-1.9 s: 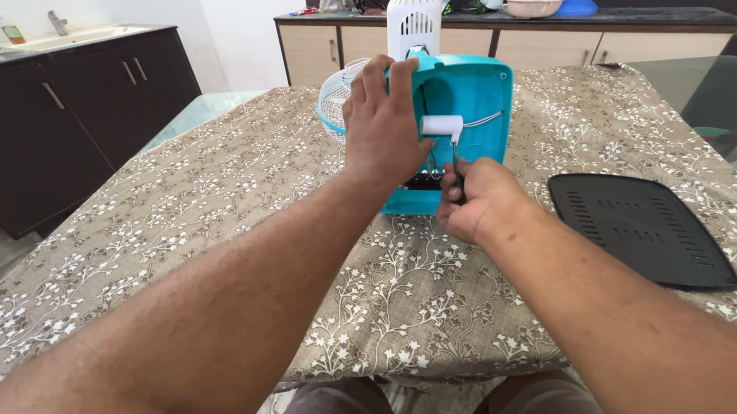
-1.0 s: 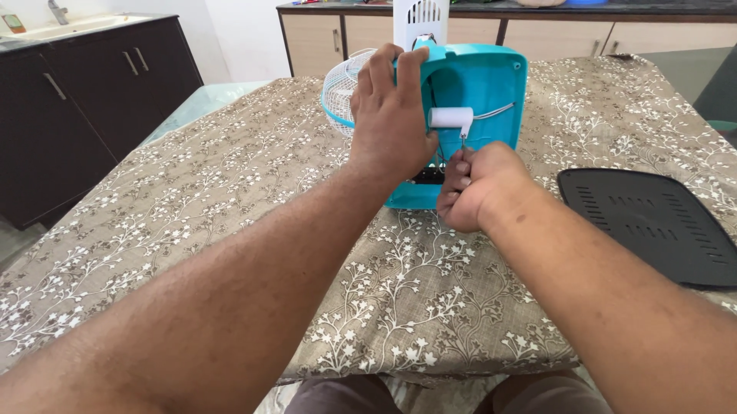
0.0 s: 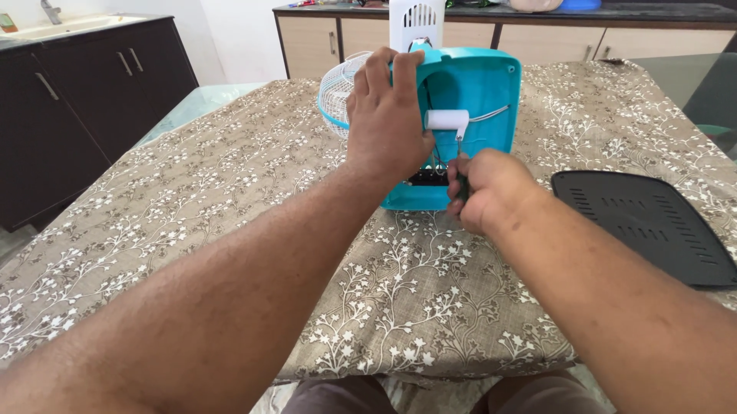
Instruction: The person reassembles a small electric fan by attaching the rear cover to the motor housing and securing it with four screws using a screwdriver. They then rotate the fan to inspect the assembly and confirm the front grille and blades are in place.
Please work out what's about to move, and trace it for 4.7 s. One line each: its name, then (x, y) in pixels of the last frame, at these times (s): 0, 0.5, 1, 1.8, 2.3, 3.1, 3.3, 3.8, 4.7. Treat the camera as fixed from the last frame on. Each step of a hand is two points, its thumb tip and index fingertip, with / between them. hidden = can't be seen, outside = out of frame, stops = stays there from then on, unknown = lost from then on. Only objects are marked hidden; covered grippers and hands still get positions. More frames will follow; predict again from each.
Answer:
green screwdriver: (462, 177) (457, 172) (455, 174) (458, 184) (456, 219) (453, 235) (437, 257) (292, 214) (250, 242)
small metal screw: (459, 138) (460, 139) (456, 139) (444, 174) (437, 196) hidden hidden hidden hidden
left hand: (421, 132)/(416, 52) (416, 134)/(417, 54) (435, 121)/(414, 57) (435, 124)/(416, 51) (421, 131)/(412, 52) (423, 184)/(415, 151) (424, 246)/(427, 238) (266, 229)/(272, 229) (351, 240)/(340, 226)
right hand: (460, 162)/(456, 161) (455, 159)/(455, 154) (455, 153)/(452, 152) (459, 151)/(457, 153) (443, 208)/(440, 226) (441, 241)/(434, 235) (420, 258)/(420, 251) (409, 263)/(418, 253) (534, 218)/(546, 206)

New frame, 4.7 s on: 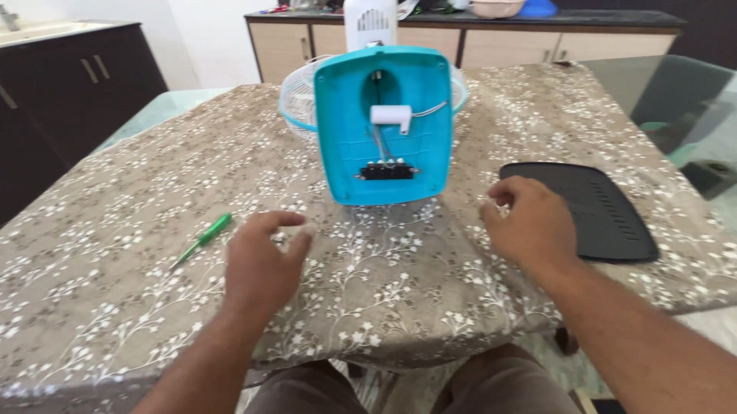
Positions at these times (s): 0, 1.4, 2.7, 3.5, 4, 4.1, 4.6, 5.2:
black vented cover plate: (582, 210) (582, 210) (591, 219) (587, 226) (586, 228) (586, 228) (586, 228) (595, 220)
left hand: (310, 235)/(300, 221) (432, 278)/(418, 262) (432, 278)/(417, 263) (423, 271)/(412, 255) (374, 247)/(372, 248) (366, 249)/(367, 253) (279, 192)/(279, 179) (442, 201)/(449, 204)
right hand: (484, 207)/(496, 196) (566, 227)/(599, 189) (564, 233)/(578, 231) (479, 214)/(489, 211) (383, 239)/(385, 250) (378, 244)/(381, 256) (396, 225)/(404, 234) (499, 211)/(505, 208)

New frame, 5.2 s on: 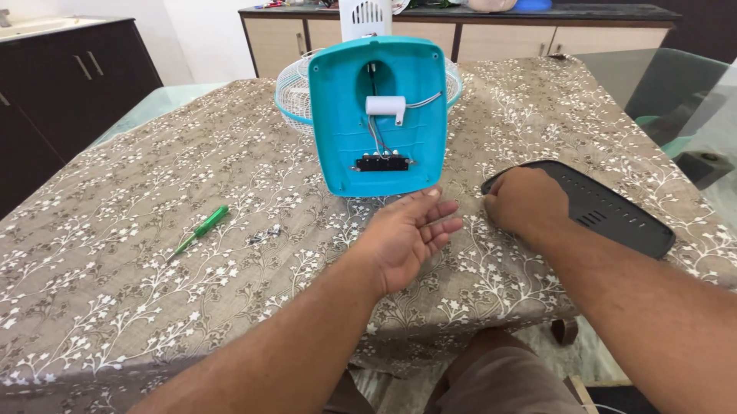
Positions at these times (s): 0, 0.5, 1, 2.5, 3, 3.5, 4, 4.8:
teal and white table fan: (375, 102) (375, 102) (375, 102) (375, 102) (360, 102) (358, 101) (362, 99) (356, 102)
black vented cover plate: (582, 210) (575, 212) (446, 217) (374, 120) (373, 116) (370, 116) (366, 115) (343, 118)
left hand: (432, 193)/(440, 196) (435, 213)/(419, 189) (409, 203)/(400, 194) (325, 168)/(319, 173) (330, 169)/(320, 176) (332, 173)/(320, 174) (329, 172)/(320, 171) (296, 165)/(307, 168)
right hand: (490, 203)/(496, 200) (491, 208)/(509, 197) (425, 188)/(444, 181) (430, 170)/(454, 131) (426, 165)/(443, 157) (421, 170)/(426, 167) (427, 173)/(424, 149) (434, 203)/(412, 165)

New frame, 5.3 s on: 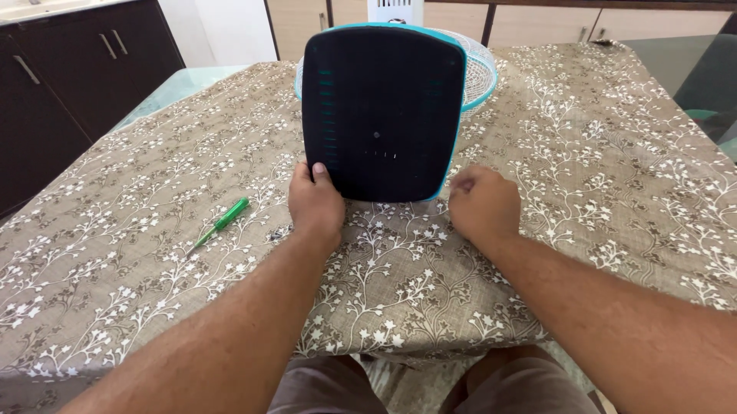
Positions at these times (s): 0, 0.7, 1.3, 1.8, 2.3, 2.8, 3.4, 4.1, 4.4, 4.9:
teal and white table fan: (391, 95) (401, 89) (399, 82) (399, 82) (399, 82) (401, 85) stops
black vented cover plate: (381, 116) (415, 116) (409, 109) (407, 111) (408, 111) stops
left hand: (318, 164)/(325, 165) (351, 145)/(319, 139) (331, 66)/(345, 51) (332, 43)/(344, 53) (342, 40)/(356, 60) (354, 118)/(361, 112) (359, 143)/(351, 133) (345, 77)/(327, 71) (374, 23)/(365, 31) (375, 65)/(370, 64)
right hand: (454, 191)/(454, 181) (483, 122)/(472, 110) (486, 53)/(459, 55) (481, 36)/(466, 21) (480, 39)/(464, 30) (440, 146)/(449, 117) (435, 173)/(440, 148) (447, 108)/(470, 98) (430, 22)/(439, 28) (445, 52)/(461, 40)

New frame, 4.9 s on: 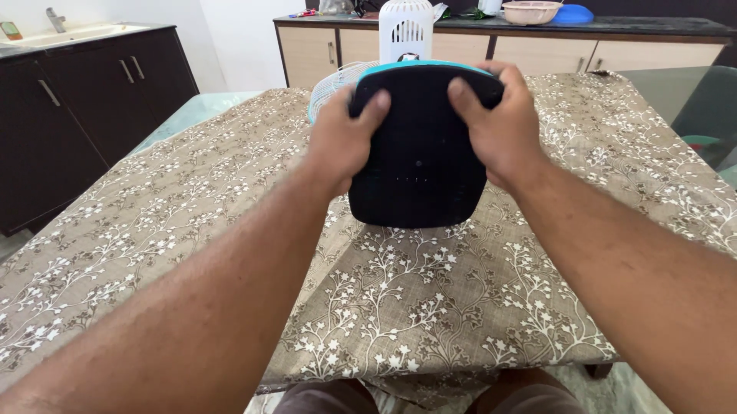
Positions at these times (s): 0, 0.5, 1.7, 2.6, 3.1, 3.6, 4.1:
left hand: (387, 99)/(382, 96) (392, 214)/(354, 188) (386, 180)/(363, 164) (410, 72)/(375, 65) (412, 91)/(376, 75) (380, 212)/(365, 196) (370, 215)/(355, 189)
right hand: (454, 88)/(469, 76) (430, 221)/(468, 188) (460, 178)/(466, 169) (452, 73)/(469, 57) (445, 77)/(465, 70) (448, 213)/(459, 191) (443, 212)/(473, 183)

